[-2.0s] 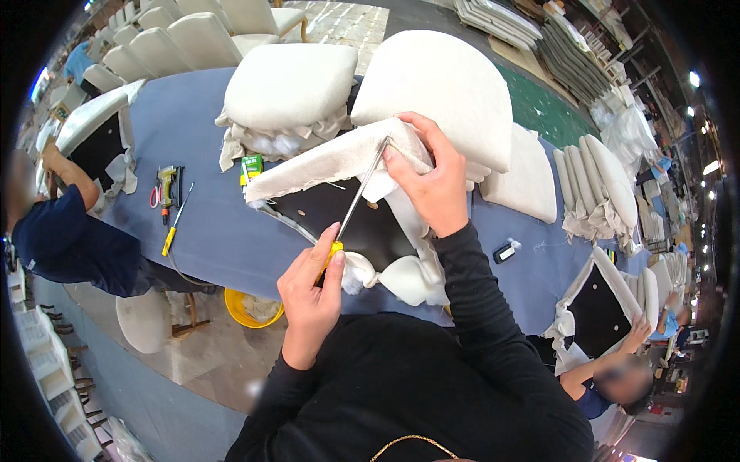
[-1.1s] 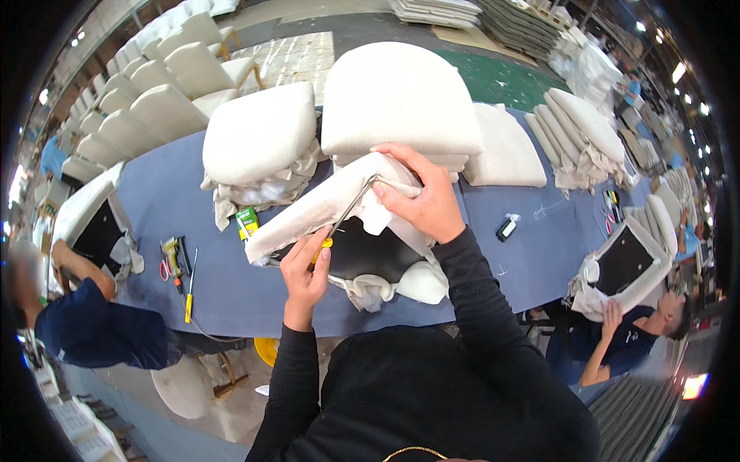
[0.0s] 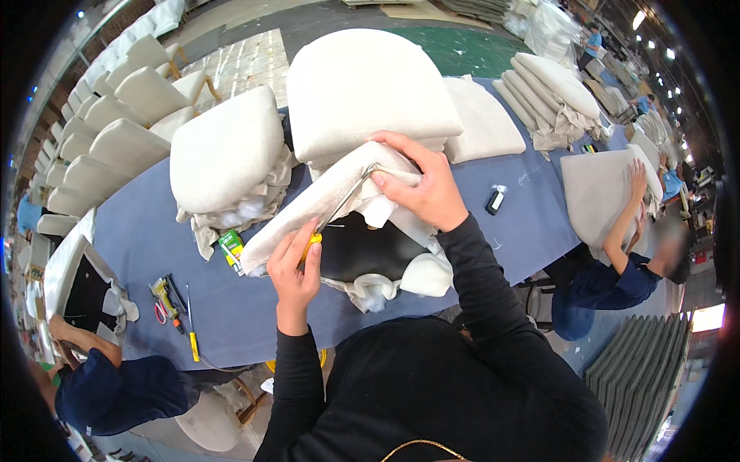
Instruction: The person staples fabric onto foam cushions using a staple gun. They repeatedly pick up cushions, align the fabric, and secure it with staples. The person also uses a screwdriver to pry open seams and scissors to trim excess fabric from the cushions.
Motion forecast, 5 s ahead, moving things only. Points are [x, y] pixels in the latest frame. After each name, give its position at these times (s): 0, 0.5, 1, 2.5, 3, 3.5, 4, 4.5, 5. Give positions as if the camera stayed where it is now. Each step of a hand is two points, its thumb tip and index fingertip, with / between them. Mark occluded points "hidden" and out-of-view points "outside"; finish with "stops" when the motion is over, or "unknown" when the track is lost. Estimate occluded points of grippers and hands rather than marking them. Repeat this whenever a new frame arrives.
half-upholstered cream seat cushion with black base: [353, 222] [367, 219] [397, 222] [369, 230] [347, 253] [374, 262] [416, 257] [437, 262] [410, 266]
yellow and black handled screwdriver: [327, 222] [340, 214] [373, 212] [385, 197] [313, 370] [302, 261] stops
left hand: [315, 242]/[313, 221] [316, 235]/[310, 214] [334, 241]/[329, 224] [364, 235]/[355, 226] [298, 360]/[303, 359] [229, 306]/[225, 305] [400, 237]/[401, 194] [427, 258]/[436, 229] [411, 273]/[420, 254]
right hand: [377, 179]/[374, 141] [391, 179]/[390, 140] [410, 177]/[413, 136] [428, 165]/[421, 125] [399, 180]/[383, 130] [482, 202]/[437, 172] [498, 276]/[466, 295] [479, 228]/[482, 271] [455, 248]/[458, 306]

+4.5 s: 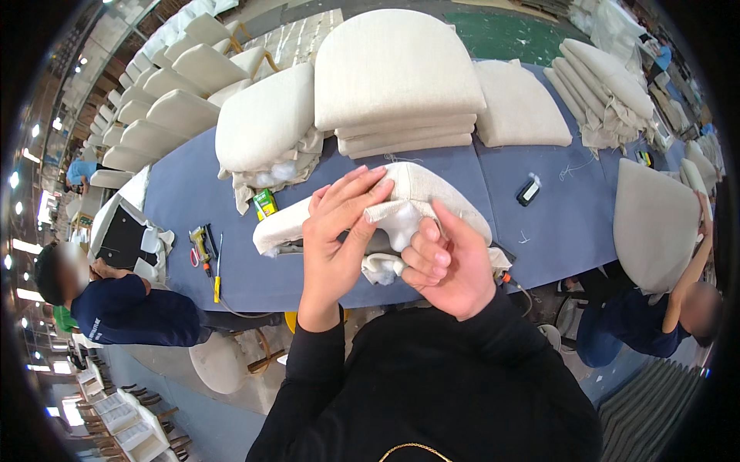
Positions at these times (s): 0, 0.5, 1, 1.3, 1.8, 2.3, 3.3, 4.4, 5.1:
half-upholstered cream seat cushion with black base: [387, 219] [357, 218] [363, 252] [354, 242] [372, 234] [371, 193] [323, 236] [433, 195] [401, 234]
small cream rectangular block: hidden hidden hidden hidden hidden hidden hidden [539, 192] [475, 235]
left hand: [377, 214]/[389, 186] [361, 227]/[366, 208] [341, 287]/[342, 253] [348, 230]/[363, 219] [358, 229]/[368, 219] [353, 208]/[320, 154] [197, 283]/[193, 261] [442, 172]/[425, 142] [445, 263]/[452, 208]
right hand: [451, 195]/[432, 237] [413, 210]/[400, 269] [384, 278]/[364, 284] [389, 246]/[365, 227] [389, 264]/[371, 225] [332, 206]/[317, 205] [415, 221]/[412, 209] [538, 193]/[536, 208] [479, 229]/[480, 254]

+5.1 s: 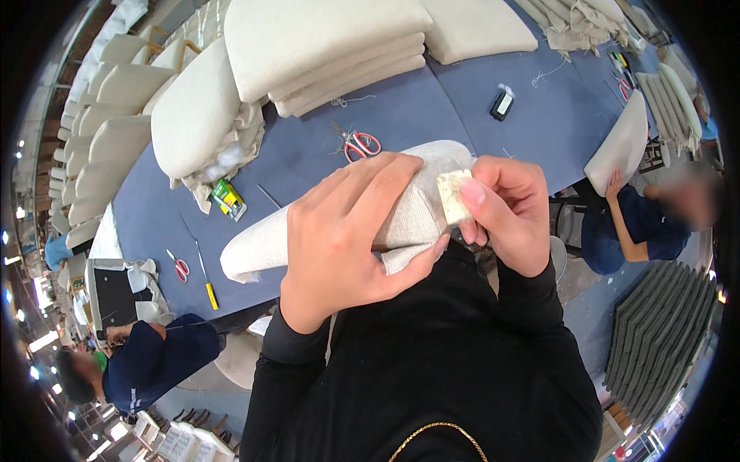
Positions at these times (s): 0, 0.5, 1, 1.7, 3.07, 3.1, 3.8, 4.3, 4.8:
half-upholstered cream seat cushion with black base: [358, 214] [345, 211] [349, 205] [358, 209] [312, 177] [311, 178] [281, 159] [271, 150] [266, 153]
small cream rectangular block: [456, 196] [433, 237] [440, 240] [439, 230] [415, 146] [409, 93] stops
yellow pneumatic staple gun: [471, 179] [471, 179] [471, 179] [471, 179] [471, 179] [471, 179] [451, 150] [318, 190] [305, 199]
left hand: [425, 233]/[417, 164] [413, 250]/[388, 186] [422, 252]/[397, 187] [431, 236]/[399, 180] [196, 221]/[184, 195] [195, 221]/[183, 194] [247, 106]/[225, 96] [258, 125]/[229, 100] [248, 134]/[224, 105]
right hand: [460, 187]/[467, 217] [432, 227]/[453, 251] [433, 236]/[466, 249] [435, 225]/[466, 236] [425, 156]/[423, 157] [425, 151]/[421, 149] [445, 148]/[434, 147] [313, 179]/[280, 182] [289, 193]/[267, 190]

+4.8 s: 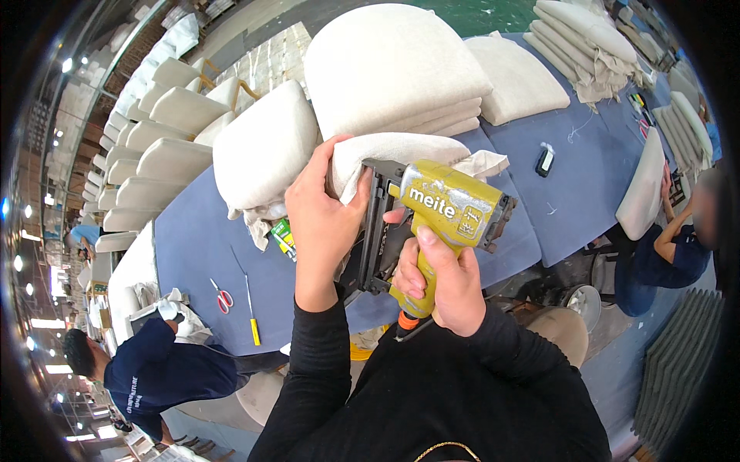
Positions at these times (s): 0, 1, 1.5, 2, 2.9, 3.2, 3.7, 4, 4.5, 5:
half-upholstered cream seat cushion with black base: [382, 191] [383, 210] [376, 194] [466, 157] [487, 195] [467, 223] [452, 268] [453, 263] [492, 203] [566, 199]
yellow pneumatic staple gun: [430, 231] [553, 232] [585, 199] stops
small black device with white label: [545, 161] [545, 161] [545, 161] [559, 140] [556, 134] stops
left hand: [366, 171]/[346, 139] [255, 204]/[254, 178] [265, 145]/[246, 155] [427, 94]/[384, 104] [481, 158]/[430, 129] [445, 223]/[415, 167] [303, 184]/[292, 179] [308, 182]/[301, 179] [405, 151]/[399, 145] [346, 192]/[352, 195]
right hand: [421, 224]/[387, 222] [542, 249]/[552, 229] [554, 187]/[574, 168] [548, 148]/[565, 136] [468, 222]/[474, 155] [449, 243]/[469, 189] [487, 290]/[489, 245] [507, 273]/[512, 230] [524, 285]/[516, 252] [591, 225]/[615, 189]

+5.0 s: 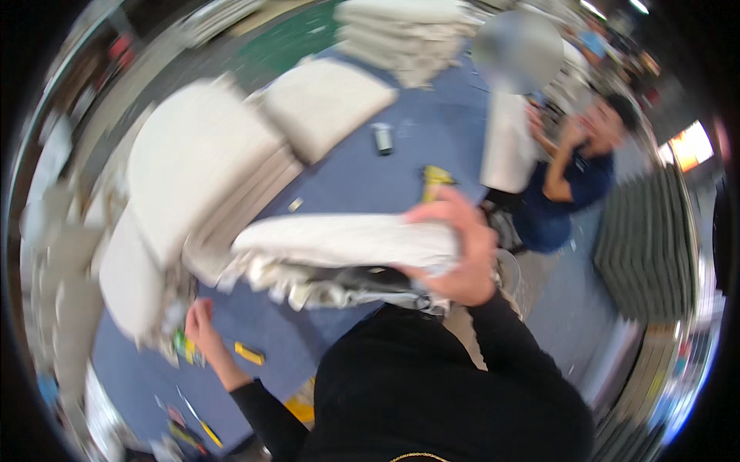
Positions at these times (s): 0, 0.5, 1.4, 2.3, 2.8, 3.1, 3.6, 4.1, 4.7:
half-upholstered cream seat cushion with black base: [353, 256] [333, 252] [329, 234] [333, 242] [341, 228] [338, 218] [321, 211] [319, 220] [263, 284]
yellow and black handled screwdriver: [243, 350] [240, 344] [240, 344] [354, 254] [333, 255] [337, 245] [332, 235] [323, 255] [311, 287]
left hand: [198, 302]/[206, 300] [262, 345]/[254, 343] [258, 316]/[243, 313] [355, 291]/[338, 270] [329, 295]/[309, 272] [339, 279]/[331, 259] [338, 267]/[327, 247] [310, 277]/[339, 296] [302, 324]/[332, 312]
right hand: [402, 264]/[417, 213] [384, 184]/[389, 133] [389, 182]/[364, 139] [377, 176]/[358, 138] [380, 177]/[357, 138] [361, 180]/[339, 142] [344, 166]/[326, 136] [333, 190]/[310, 153] [293, 254]/[253, 210]

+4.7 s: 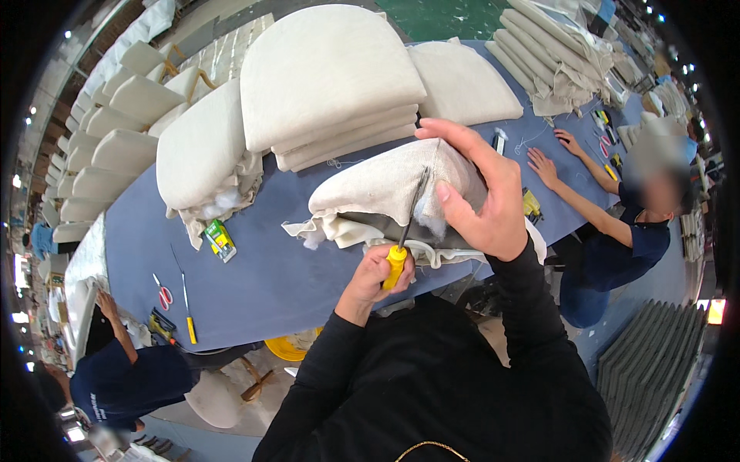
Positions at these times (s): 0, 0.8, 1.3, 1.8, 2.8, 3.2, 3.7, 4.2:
half-upholstered cream seat cushion with black base: [399, 202] [445, 236] [442, 222] [410, 197] [408, 224] [372, 246] [372, 316] [387, 255]
yellow and black handled screwdriver: [405, 233] [330, 253] stops
wad of white stuffing: [430, 215] hidden hidden [418, 206] [457, 198] [477, 236] [357, 246] [286, 344]
left hand: [380, 265]/[407, 267] [307, 262]/[294, 255] [435, 216]/[436, 163] [404, 190]/[391, 148] [411, 226]/[411, 176] [365, 258]/[362, 202] [322, 267]/[322, 256] [302, 358]/[305, 356]
right hand: [444, 189]/[430, 129] [442, 251]/[453, 194] [459, 226]/[459, 189] [429, 163]/[401, 159] [423, 205]/[424, 210] [484, 246]/[481, 253] [387, 276]/[371, 226] [407, 140]/[391, 129]

